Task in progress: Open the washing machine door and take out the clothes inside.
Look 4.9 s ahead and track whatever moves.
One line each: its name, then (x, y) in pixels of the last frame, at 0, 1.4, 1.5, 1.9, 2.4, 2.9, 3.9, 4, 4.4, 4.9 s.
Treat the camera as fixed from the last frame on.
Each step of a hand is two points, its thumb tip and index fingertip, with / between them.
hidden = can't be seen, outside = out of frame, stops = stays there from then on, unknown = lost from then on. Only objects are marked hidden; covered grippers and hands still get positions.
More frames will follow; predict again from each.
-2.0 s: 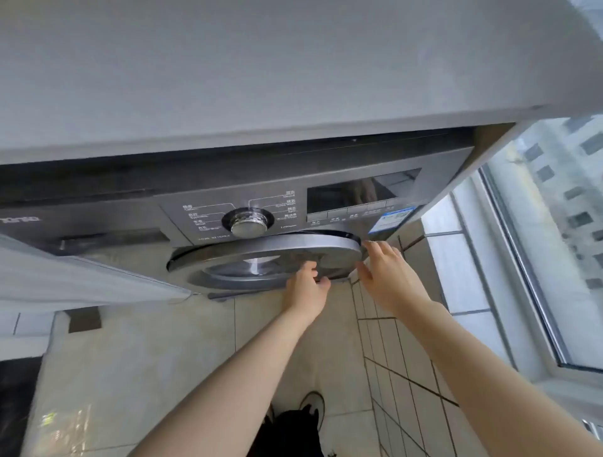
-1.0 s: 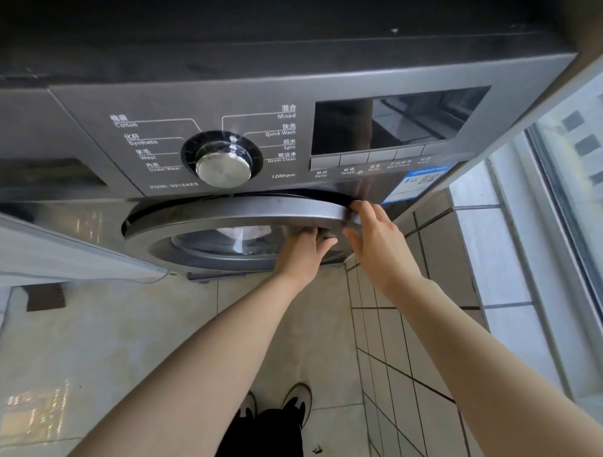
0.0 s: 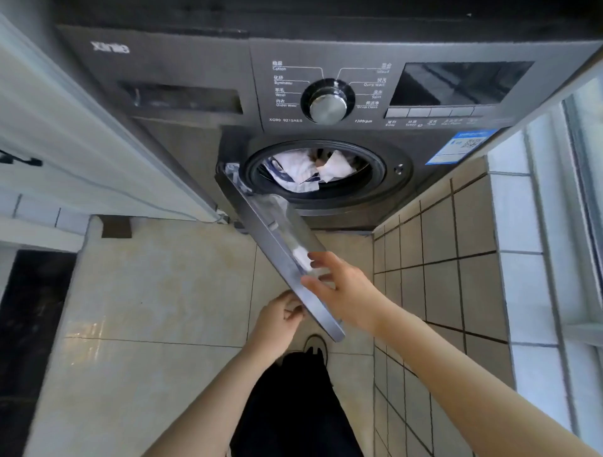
round washing machine door: (280, 247) (183, 257) (182, 255) (177, 240) stops
pink garment with navy trim: (306, 169) (306, 169) (306, 169) (306, 169) (306, 169) (306, 168) (300, 166) (300, 169) (307, 181) (308, 199)
left hand: (299, 309)/(307, 301) (104, 314)/(86, 296) (102, 308)/(75, 282) (191, 253)/(189, 223) (275, 223)/(281, 203) (286, 184)/(293, 155) (295, 199)/(301, 197) (286, 197)/(291, 193) (287, 196)/(280, 200) (308, 217)/(293, 207)
right hand: (301, 276)/(307, 250) (122, 259)/(157, 252) (128, 252)/(165, 248) (265, 224)/(274, 237) (320, 188)/(331, 175) (318, 182)/(325, 147) (317, 190)/(308, 174) (319, 193)/(310, 178) (323, 213)/(315, 190) (311, 254)/(302, 238)

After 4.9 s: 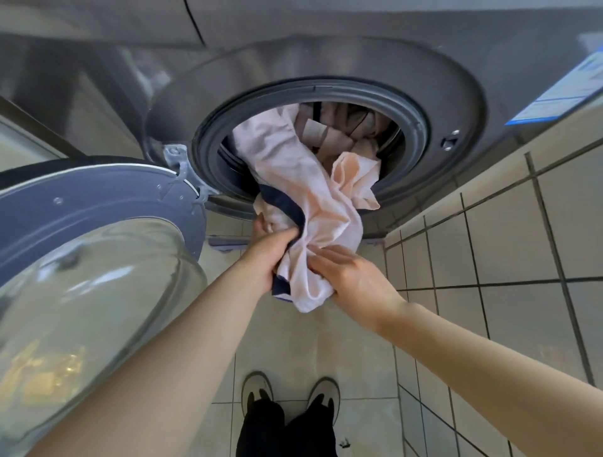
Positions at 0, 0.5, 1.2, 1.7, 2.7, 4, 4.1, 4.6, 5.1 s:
pink garment with navy trim: (306, 198) (295, 209) (305, 224) (317, 232) (291, 212) (277, 220) (277, 215) (288, 183) (262, 210)
left hand: (306, 227)/(282, 213) (270, 271)/(273, 237) (280, 265)/(268, 256) (303, 262)/(299, 281) (319, 232)/(282, 229) (209, 330)/(249, 289) (196, 329)/(242, 282) (252, 311)/(241, 216) (218, 283)/(233, 254)
right hand: (316, 285)/(300, 261) (323, 221)/(355, 205) (310, 226)/(313, 209) (325, 224)/(334, 196) (291, 312)/(290, 248) (319, 237)/(295, 233) (317, 215)/(310, 217) (308, 256)/(284, 233) (252, 307)/(252, 237)

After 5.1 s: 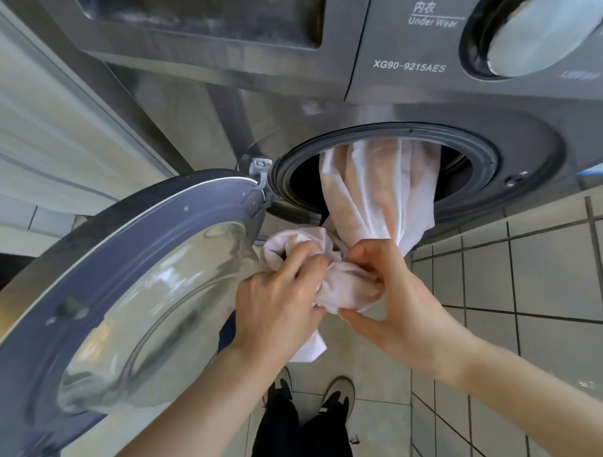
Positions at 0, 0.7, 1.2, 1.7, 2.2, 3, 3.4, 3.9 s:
pink garment with navy trim: (358, 236) (337, 271) (344, 261) (349, 258) (343, 245) (343, 293) (344, 289) (358, 278)
left hand: (303, 290)/(315, 265) (257, 328)/(273, 308) (261, 346)/(268, 328) (292, 329)/(287, 292) (347, 339)/(334, 247) (287, 395)/(305, 369) (262, 399)/(267, 357) (247, 384)/(253, 361)
right hand: (338, 316)/(348, 259) (347, 293)/(339, 287) (398, 236)/(378, 200) (365, 324)/(327, 289) (347, 317)/(342, 248) (342, 301)/(296, 291) (368, 287)/(350, 276) (411, 280)/(378, 226)

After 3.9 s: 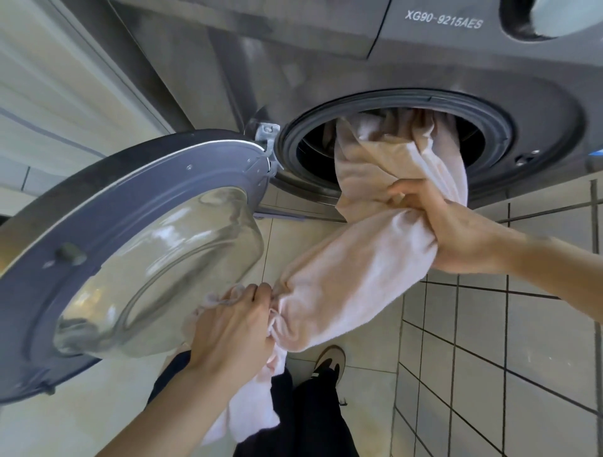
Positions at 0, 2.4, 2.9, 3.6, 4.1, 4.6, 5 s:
pink garment with navy trim: (363, 250) (333, 258) (336, 257) (314, 247) (312, 243) (317, 235) (302, 232)
left hand: (250, 345)/(256, 325) (246, 367)/(268, 316) (236, 360)/(256, 313) (267, 286)/(251, 302) (272, 245)/(262, 259) (299, 250)/(254, 247) (308, 269)/(255, 244)

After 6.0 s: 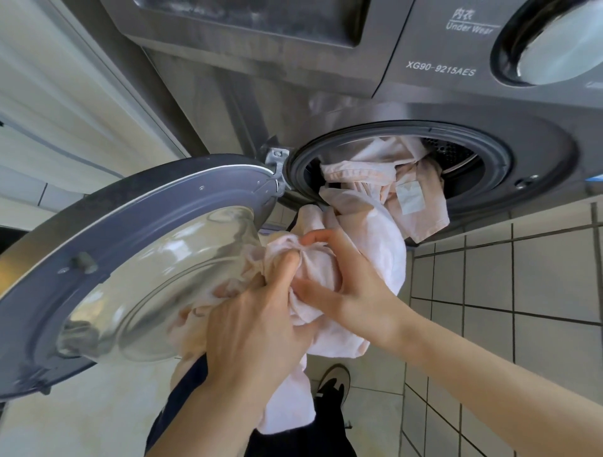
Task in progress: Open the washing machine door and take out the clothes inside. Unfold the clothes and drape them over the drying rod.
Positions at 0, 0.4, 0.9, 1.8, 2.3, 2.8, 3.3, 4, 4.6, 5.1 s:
pink garment with navy trim: (330, 264) (313, 277) (307, 272) (326, 283) (315, 398) hidden hidden hidden hidden hidden
left hand: (321, 313)/(296, 264) (286, 310)/(264, 271) (282, 315)/(259, 276) (265, 337)/(245, 293) (208, 392)/(140, 295) unknown
right hand: (287, 282)/(298, 240) (371, 333)/(311, 250) (364, 249)/(316, 219) (379, 256)/(364, 241) (449, 335)/(417, 298) unknown

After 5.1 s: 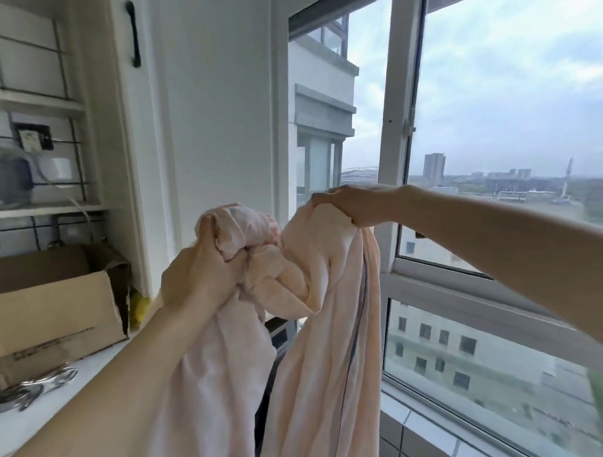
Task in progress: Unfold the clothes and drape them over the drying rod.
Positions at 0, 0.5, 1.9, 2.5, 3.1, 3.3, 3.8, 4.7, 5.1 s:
pink garment with navy trim: (283, 306) (353, 239) (582, 262) outside outside outside outside outside outside
left hand: (243, 237)/(214, 219) (310, 184)/(281, 174) outside/(558, 167) outside outside outside outside outside (591, 254)/(523, 256)
right hand: (335, 217)/(316, 210) (410, 148)/(393, 136) outside outside outside outside outside outside outside

